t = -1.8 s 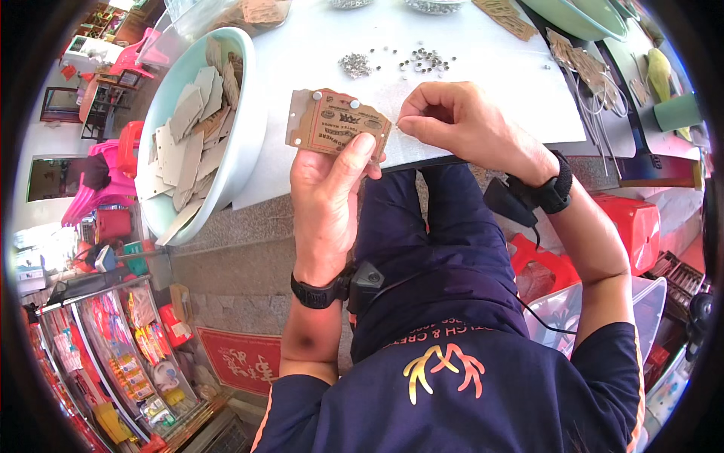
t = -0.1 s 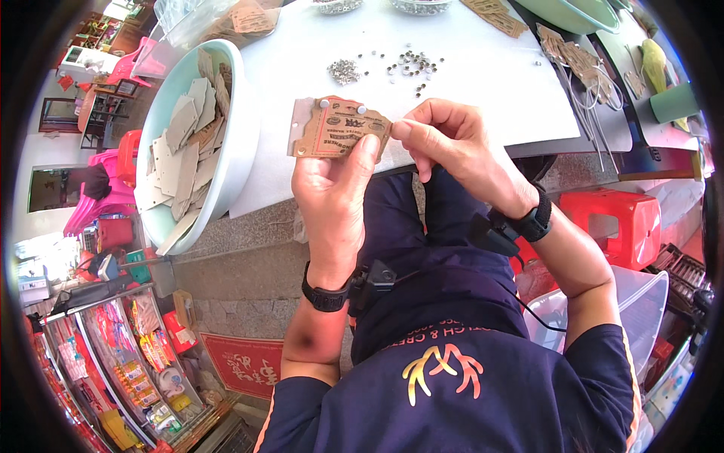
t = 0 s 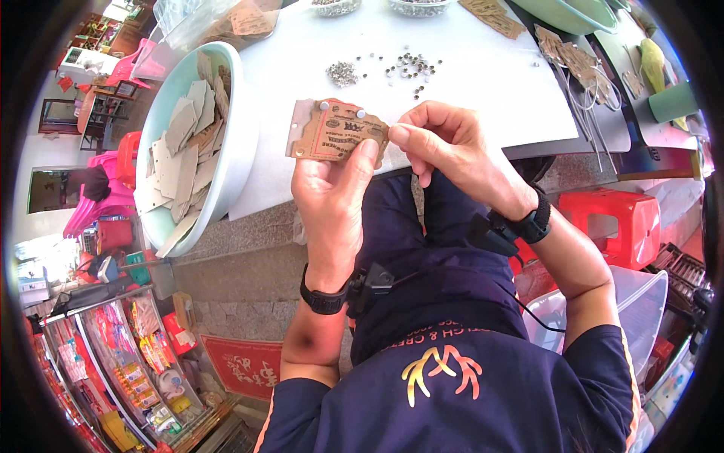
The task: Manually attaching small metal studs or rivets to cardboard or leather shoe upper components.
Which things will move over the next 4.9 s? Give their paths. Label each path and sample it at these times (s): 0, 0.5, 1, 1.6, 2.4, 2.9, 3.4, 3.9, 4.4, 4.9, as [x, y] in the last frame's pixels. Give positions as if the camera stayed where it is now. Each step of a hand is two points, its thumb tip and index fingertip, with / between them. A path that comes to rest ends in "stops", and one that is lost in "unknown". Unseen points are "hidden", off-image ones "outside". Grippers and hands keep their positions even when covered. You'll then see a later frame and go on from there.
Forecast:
studded brown tag with grey backing: [336, 131] [349, 144] [346, 140] [343, 142] [345, 126] [349, 127] [348, 130] [353, 133] [360, 129] [423, 87]
small metal stud: [415, 97] [415, 97] [417, 99] [416, 116] [393, 135] [393, 137] hidden hidden hidden hidden
left hand: [367, 143]/[346, 111] [377, 164]/[366, 126] [372, 152]/[355, 118] [367, 155]/[354, 121] [377, 135]/[352, 104] [380, 134]/[361, 108] [382, 139]/[352, 104] [384, 145]/[366, 113] [391, 144]/[376, 112] [357, 138]/[378, 131]
right hand: [395, 133]/[397, 143] [401, 149]/[404, 156] [432, 98]/[429, 92] [427, 117]/[435, 113] [404, 143]/[409, 139] [405, 148]/[407, 139] [403, 138]/[403, 134] [409, 147]/[412, 139] [409, 142]/[409, 147] [476, 108]/[480, 116]

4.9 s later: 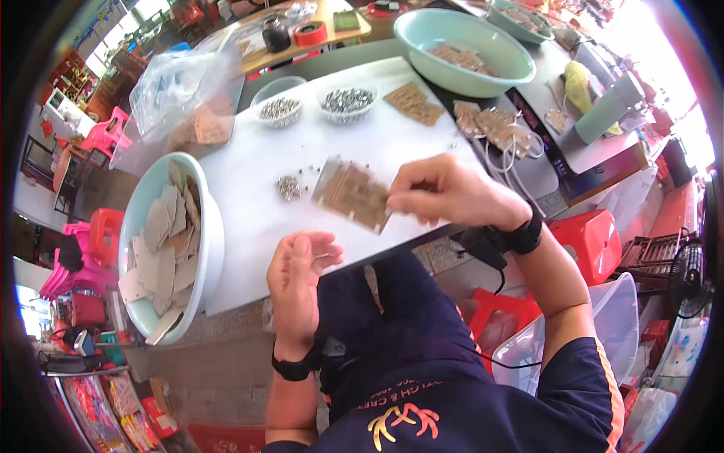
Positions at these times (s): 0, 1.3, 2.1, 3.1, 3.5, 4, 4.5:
bunch of grey backing cards: [165, 215] [165, 215] [176, 201] [177, 192] [155, 193] [112, 185] [399, 84]
left hand: [305, 244]/[321, 235] [316, 249]/[325, 236] [171, 195]/[157, 184] [187, 209]/[164, 184] [164, 203]/[146, 176] [117, 187]/[99, 150] [403, 106]/[411, 40]
right hand: [397, 205]/[403, 209] [420, 134]/[420, 113] [417, 133]/[424, 119] [416, 135]/[420, 119] [415, 134]/[419, 119] [412, 136]/[415, 122] [429, 166]/[431, 149]

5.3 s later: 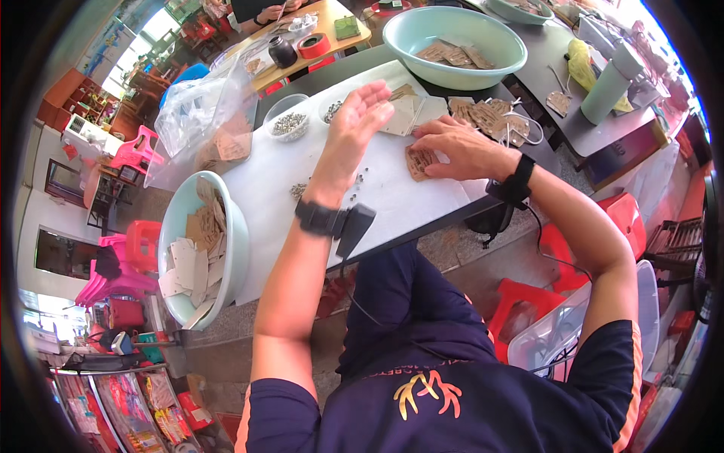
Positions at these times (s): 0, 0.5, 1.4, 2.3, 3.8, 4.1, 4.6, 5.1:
brown printed tag: [421, 162] [407, 161] [303, 229] [305, 227] [312, 232] [303, 231] [309, 226] [318, 229]
grey backing card with holes: [398, 116] [398, 116] [398, 116] [396, 139] [329, 234] [321, 234] [327, 231] [347, 234]
left hand: [388, 109]/[383, 86] [342, 207]/[355, 188] [312, 240]/[314, 219] [311, 234]/[318, 213] [319, 231]/[321, 224] [308, 232]/[307, 222] [308, 229]/[308, 219] [327, 243]/[319, 233]
right hand: [431, 170]/[416, 146] [420, 150]/[417, 145] [344, 232]/[350, 241] [400, 129]/[404, 129] [343, 225]/[339, 225] [336, 238]/[336, 232] [350, 232]/[349, 229] [362, 234]/[354, 216]

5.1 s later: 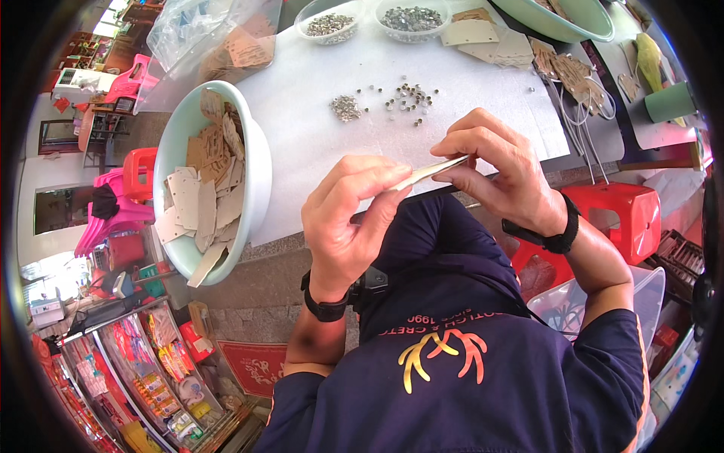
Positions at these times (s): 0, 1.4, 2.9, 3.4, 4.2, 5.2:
brown printed tag: [428, 174] [439, 160] [422, 168] [420, 170] [410, 163] [415, 154]
grey backing card with holes: [425, 172] [406, 163] [417, 165] [417, 167] [415, 161] [409, 156]
left hand: [401, 183]/[396, 169] [370, 162]/[387, 153] [385, 165]/[391, 147] [377, 167]/[388, 149] [369, 156]/[374, 149] [369, 155]/[378, 146]
right hand: [445, 175]/[442, 152] [463, 158]/[456, 132] [443, 159]/[438, 163] [446, 158]/[436, 171] [457, 146]/[441, 177] [446, 143]/[431, 145]

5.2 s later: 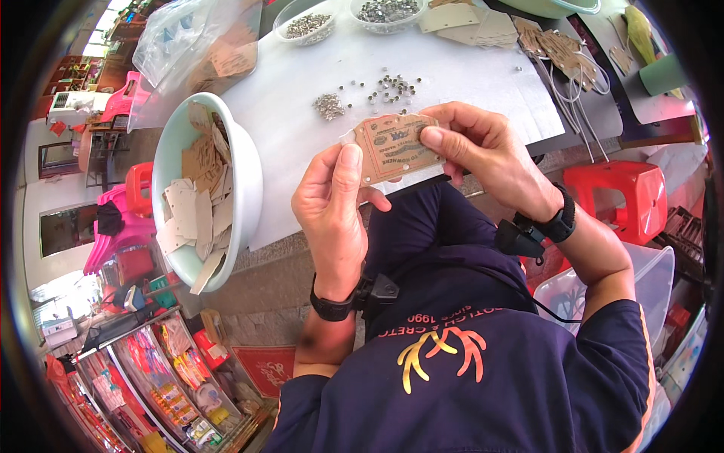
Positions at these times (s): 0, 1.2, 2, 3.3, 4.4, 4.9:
brown printed tag: [397, 146] [429, 108] [463, 83] [444, 109] [409, 136] [411, 138]
grey backing card with holes: [385, 148] [358, 132] [368, 125] [375, 132] [395, 138] [400, 139]
left hand: [349, 152]/[360, 142] [329, 148]/[334, 136] [340, 150]/[340, 130] [352, 147]/[349, 133] [368, 145]/[368, 130] [367, 146]/[367, 129]
right hand: [428, 132]/[415, 135] [476, 103]/[455, 117] [505, 86]/[490, 92] [483, 102]/[461, 103] [447, 120]/[432, 103] [459, 116]/[443, 98]

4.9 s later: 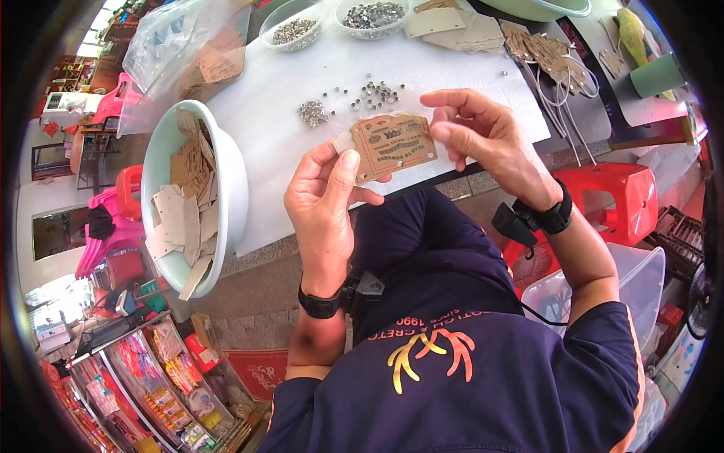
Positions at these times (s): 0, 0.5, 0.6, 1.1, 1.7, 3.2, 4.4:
brown printed tag: [393, 145] [394, 147] [396, 146] [397, 155] [396, 155] [390, 164] [403, 165]
grey backing card with holes: [381, 146] [383, 147] [382, 147] [378, 149] [380, 148] [379, 159] [367, 167]
left hand: [349, 153]/[349, 137] [350, 154]/[354, 135] [345, 153]/[354, 136] [336, 153]/[354, 139] [339, 154]/[357, 140] [350, 164]/[350, 156] [344, 168]/[356, 154]
right hand: [441, 122]/[425, 104] [431, 137]/[416, 130] [431, 134]/[417, 133] [431, 142]/[419, 135] [430, 143]/[421, 140] [423, 152]/[415, 157] [430, 149]/[413, 157]

